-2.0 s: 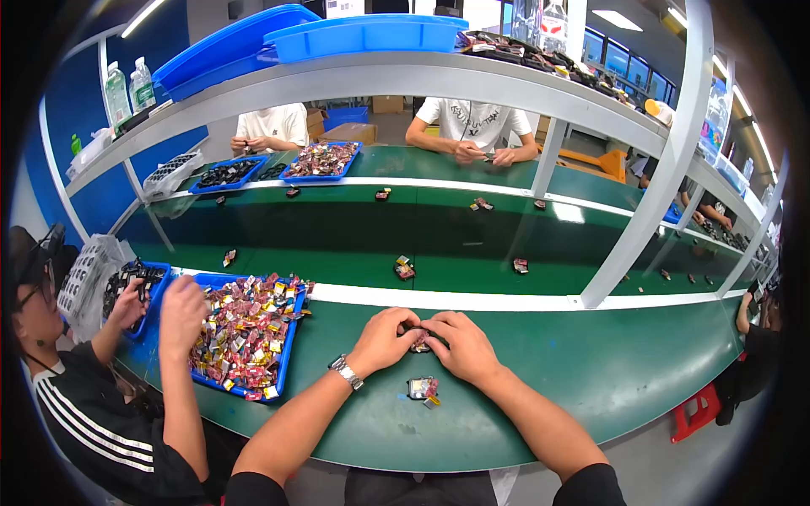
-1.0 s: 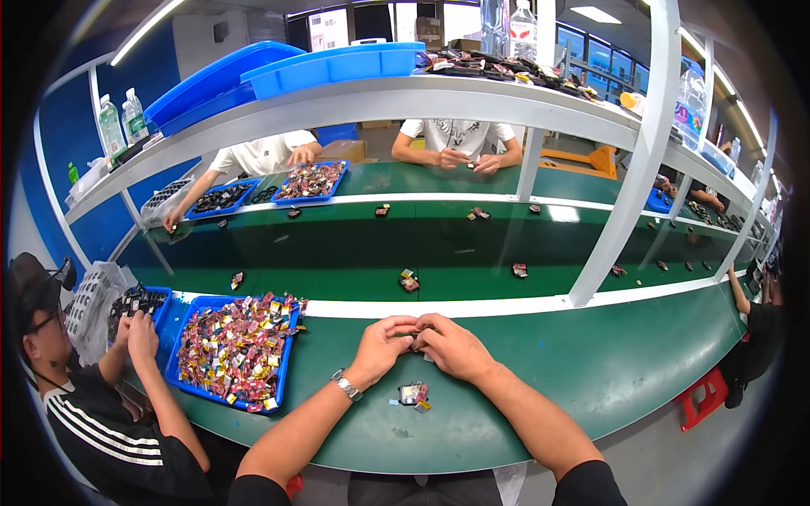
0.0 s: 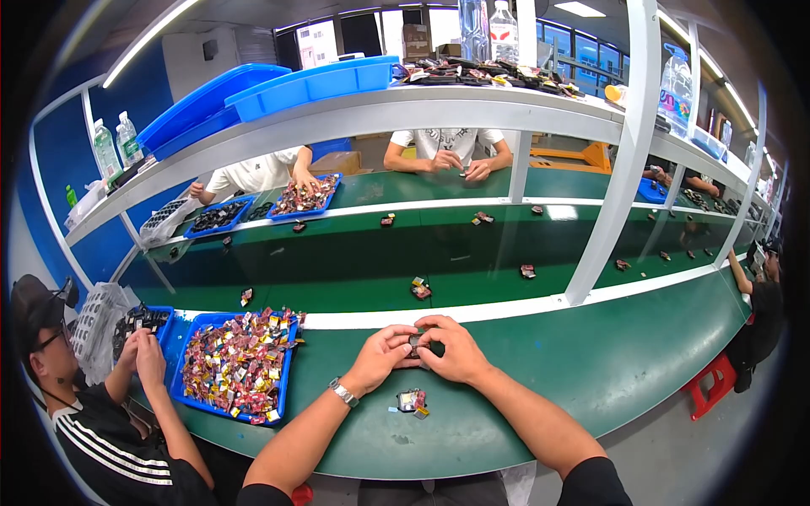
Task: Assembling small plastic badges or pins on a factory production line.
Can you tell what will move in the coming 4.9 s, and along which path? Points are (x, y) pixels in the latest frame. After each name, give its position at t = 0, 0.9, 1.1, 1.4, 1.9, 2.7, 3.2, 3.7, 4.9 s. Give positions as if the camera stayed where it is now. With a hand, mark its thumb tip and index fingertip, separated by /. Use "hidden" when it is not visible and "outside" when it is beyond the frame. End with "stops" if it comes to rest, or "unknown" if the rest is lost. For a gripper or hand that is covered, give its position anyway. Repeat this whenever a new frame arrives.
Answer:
small black plastic shell with circuit board and battery: (416, 344) (419, 340) (420, 340) (423, 338) (417, 338) (420, 341) (410, 349) (467, 289) (467, 289)
small black plastic shell with circuit board and battery: (420, 288) (420, 288) (420, 288) (420, 288) (420, 288) (420, 288) (420, 288) hidden (404, 351)
left hand: (410, 347)/(416, 331) (406, 344)/(412, 333) (405, 344)/(411, 332) (403, 343)/(407, 332) (401, 342)/(405, 329) (401, 344)/(405, 331) (399, 339)/(400, 330) (393, 338)/(396, 327) (407, 344)/(414, 328)
right hand: (422, 351)/(423, 347) (415, 352)/(412, 344) (413, 353)/(409, 344) (412, 352)/(407, 343) (414, 343)/(413, 337) (411, 346)/(413, 338) (408, 339)/(408, 332) (443, 285)/(455, 270) (422, 355)/(422, 348)

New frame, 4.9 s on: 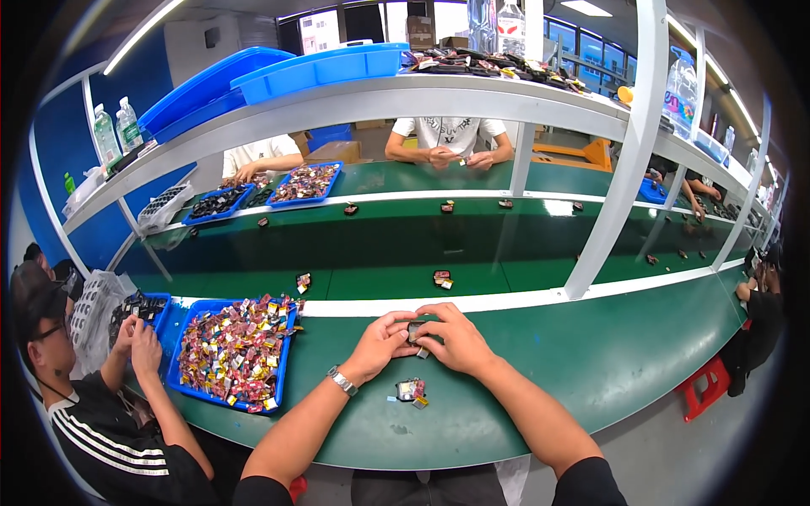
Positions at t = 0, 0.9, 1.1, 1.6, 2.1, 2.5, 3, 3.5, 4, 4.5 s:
small black plastic shell with circuit board and battery: (416, 335) (416, 335) (416, 333) (409, 337) (406, 338) (405, 338) (406, 336) (400, 342) (437, 269) (437, 269)
left hand: (408, 333)/(416, 317) (402, 335)/(408, 322) (400, 334)/(406, 320) (400, 336)/(405, 323) (401, 336)/(406, 325) (398, 335)/(406, 322) (398, 334)/(406, 324) (396, 331)/(398, 324) (385, 323)/(391, 318) (397, 336)/(403, 334)
right hand: (424, 344)/(424, 337) (416, 342)/(413, 335) (411, 339)/(409, 332) (410, 342)/(406, 334) (407, 345)/(402, 335) (411, 337)/(410, 329) (408, 338)/(410, 331) (407, 330)/(406, 322) (444, 293)/(451, 279) (397, 393)/(403, 358)

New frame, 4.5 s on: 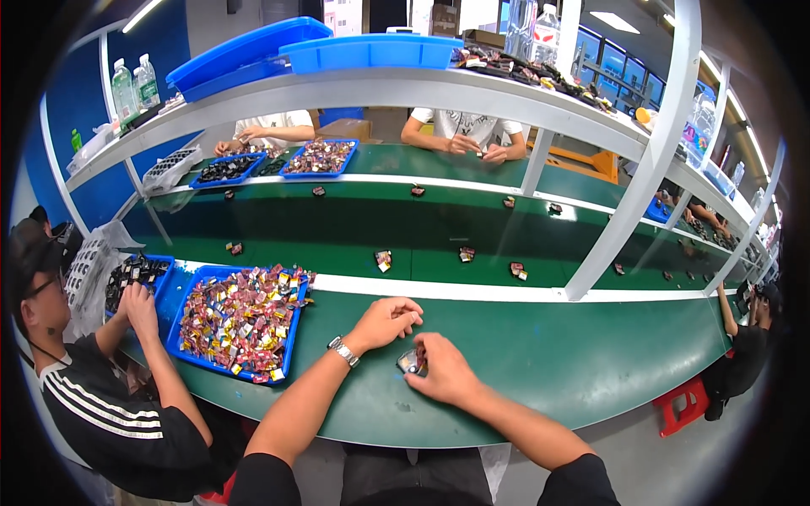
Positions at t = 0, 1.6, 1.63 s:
small black plastic shell with circuit board and battery: (413, 362) (418, 321) (418, 319)
right hand: (411, 372)/(420, 337) (427, 331)/(425, 318) (427, 330)/(425, 318)

